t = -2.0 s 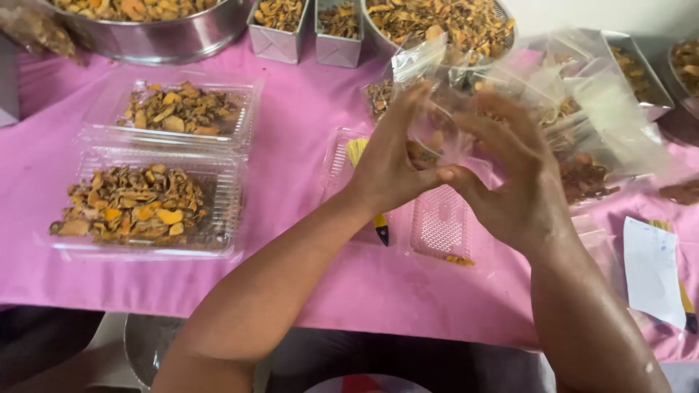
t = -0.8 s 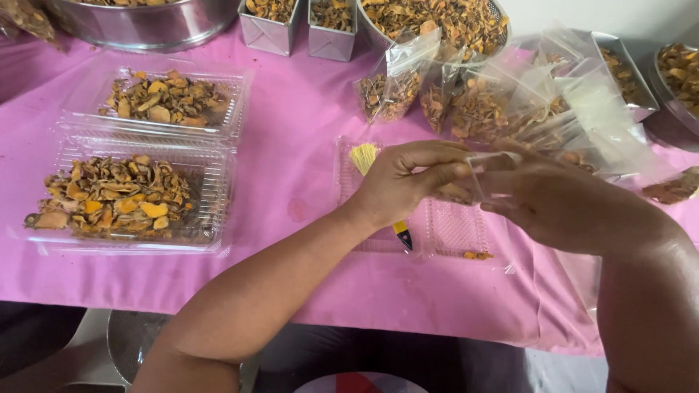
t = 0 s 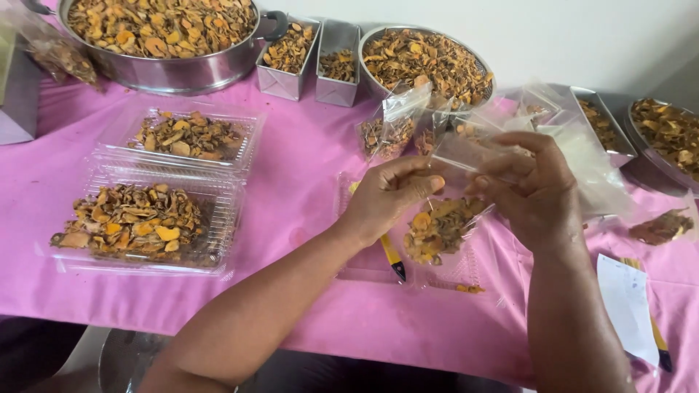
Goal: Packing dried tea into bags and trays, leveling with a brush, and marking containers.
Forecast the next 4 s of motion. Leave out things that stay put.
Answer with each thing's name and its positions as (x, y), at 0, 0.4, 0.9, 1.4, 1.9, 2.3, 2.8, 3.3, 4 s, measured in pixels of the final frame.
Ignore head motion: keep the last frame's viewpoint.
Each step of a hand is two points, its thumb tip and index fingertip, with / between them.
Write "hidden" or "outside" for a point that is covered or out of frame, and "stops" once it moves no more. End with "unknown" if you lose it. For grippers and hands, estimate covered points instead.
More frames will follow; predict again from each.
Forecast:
clear zip bag of dried tea: (450, 207) (481, 180) (491, 184) (470, 180) (477, 182) (479, 189) (471, 184) (459, 173) (479, 158)
left hand: (436, 186)/(439, 163) (480, 162)/(476, 161) (475, 160)/(475, 150) (467, 158)/(468, 154) (466, 168)/(472, 165) (470, 168)/(474, 162) (454, 155)/(463, 149) (452, 151)/(451, 151) (450, 163)/(456, 145)
right hand: (477, 186)/(495, 146) (514, 172)/(533, 116) (474, 161)/(478, 151) (493, 168)/(485, 148) (488, 172)/(492, 161) (466, 169)/(471, 160) (474, 162)/(473, 150) (487, 149)/(482, 144) (534, 135)/(517, 142)

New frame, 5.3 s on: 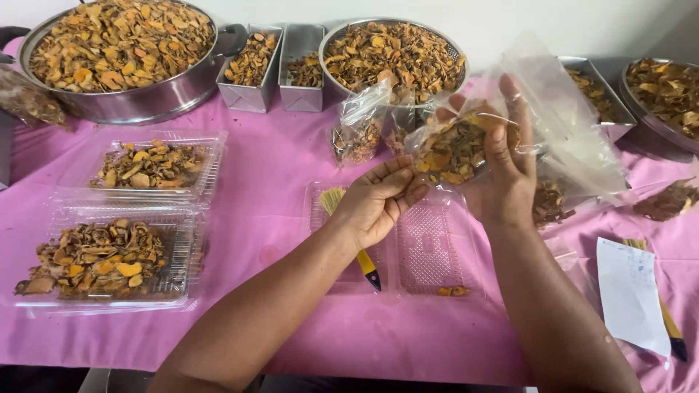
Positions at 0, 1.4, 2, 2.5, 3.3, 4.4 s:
clear zip bag of dried tea: (475, 136) hidden (559, 182) (550, 179) (550, 187) (550, 187)
empty clear clamshell tray: (391, 240) (391, 240) (391, 240) (391, 240) (398, 291) (372, 368)
yellow-handled brush: (355, 242) (355, 242) (355, 242) (355, 242) (355, 242) (418, 271)
left hand: (409, 176)/(410, 160) (417, 309)/(441, 279) (396, 303)/(424, 285) (381, 308)/(408, 288) (411, 353)/(417, 341) (412, 376)/(391, 300)

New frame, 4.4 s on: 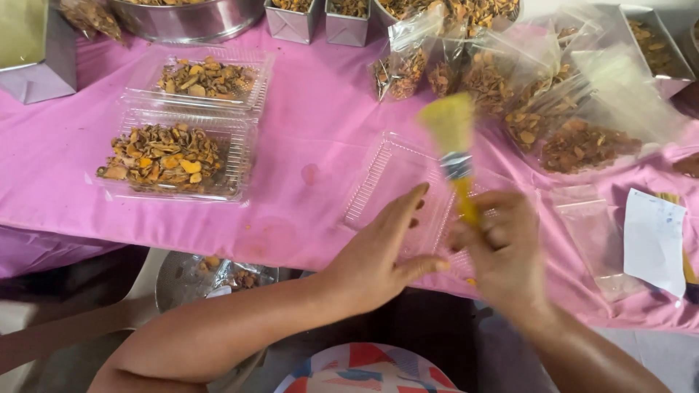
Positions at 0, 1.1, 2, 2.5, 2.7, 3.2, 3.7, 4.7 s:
empty clear clamshell tray: (437, 207) (473, 196) outside outside stops
yellow-handled brush: (461, 180) (351, 271) (424, 264) (436, 259) (453, 249) (460, 207) (461, 224) (275, 107)
left hand: (447, 266)/(433, 205) (343, 291)/(324, 287) (424, 280)/(416, 274) (447, 259)/(452, 252) (459, 249)/(470, 237) (404, 204)/(422, 205) (248, 106)/(241, 83) (130, 89)/(124, 86)
right hand: (458, 227)/(480, 205) (478, 245)/(468, 227) outside (445, 270)/(414, 208) (453, 245)/(432, 201) (470, 205)/(461, 192) (466, 221)/(452, 210) (255, 119)/(256, 93)

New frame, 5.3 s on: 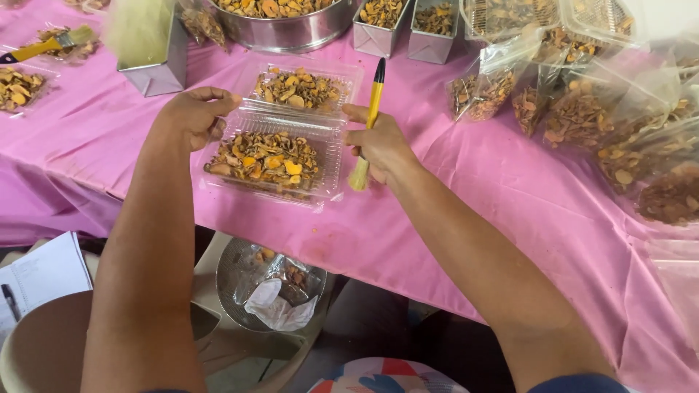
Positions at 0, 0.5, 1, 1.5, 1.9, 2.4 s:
yellow-handled brush: (369, 126) (484, 206) (604, 336) (548, 327) (650, 326) (580, 289)
clear clamshell tray of dried tea: (284, 129) (363, 183) (509, 230) (506, 206) stops
left hand: (236, 99)/(231, 97) (315, 151)/(313, 142) (492, 181)/(489, 176) (511, 171)/(518, 104) outside (462, 371)/(440, 367)
right hand: (345, 139)/(349, 107) (447, 214)/(449, 172) (560, 314)/(572, 275) (520, 308)/(516, 274) (591, 307)/(567, 288) (568, 282)/(549, 249)

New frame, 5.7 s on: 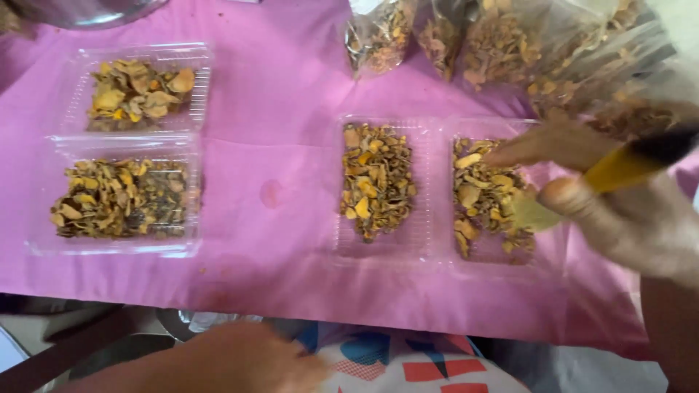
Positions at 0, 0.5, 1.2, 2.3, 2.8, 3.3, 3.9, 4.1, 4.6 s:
yellow-handled brush: (606, 177) (427, 161) (417, 188) (421, 169) (380, 168) (379, 170) (398, 224) (435, 206) (470, 178)
clear clamshell tray of dried tea: (439, 191) (428, 187) (438, 196) (446, 201) stops
right hand: (535, 188)/(492, 165) (383, 183)/(388, 188) (388, 208)/(371, 196) (395, 171)/(380, 153) (358, 172)/(346, 158) (359, 178)/(345, 170) (392, 242)/(352, 223) (427, 217)/(373, 199) (433, 192)/(406, 177)

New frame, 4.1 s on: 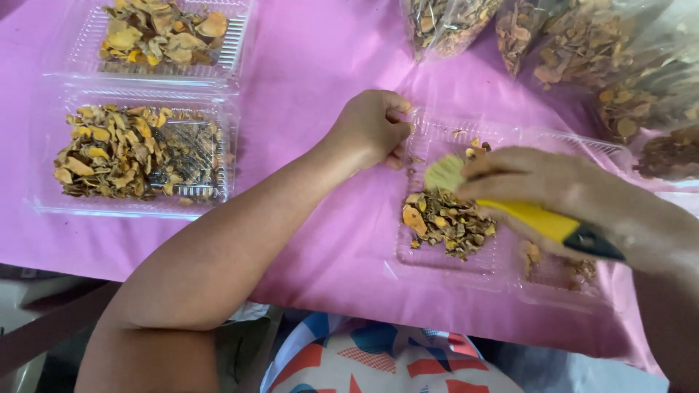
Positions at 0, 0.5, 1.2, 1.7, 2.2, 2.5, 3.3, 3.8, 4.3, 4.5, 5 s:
yellow-handled brush: (522, 213) (571, 188) (549, 175) (540, 156) (530, 170) (562, 199) (634, 221) (657, 223) (623, 271) (603, 262) (613, 265)
left hand: (406, 130)/(386, 126) (406, 131)/(409, 132) (406, 132)/(414, 126) (408, 127)/(416, 115) (413, 128)/(419, 118) (410, 129)/(421, 119) (428, 235)/(441, 249) (445, 217)/(454, 221) (446, 200)/(460, 182) (448, 215)/(465, 156) (452, 216)/(460, 136)
right hand: (506, 223)/(450, 197) (519, 197)/(489, 177) (501, 189)/(472, 171) (500, 172)/(479, 149) (498, 178)/(473, 160) (523, 207)/(497, 184) (583, 213)/(567, 180) (599, 219)/(588, 183) (548, 258)/(535, 227) (530, 250)/(517, 223) (533, 247)/(521, 228)

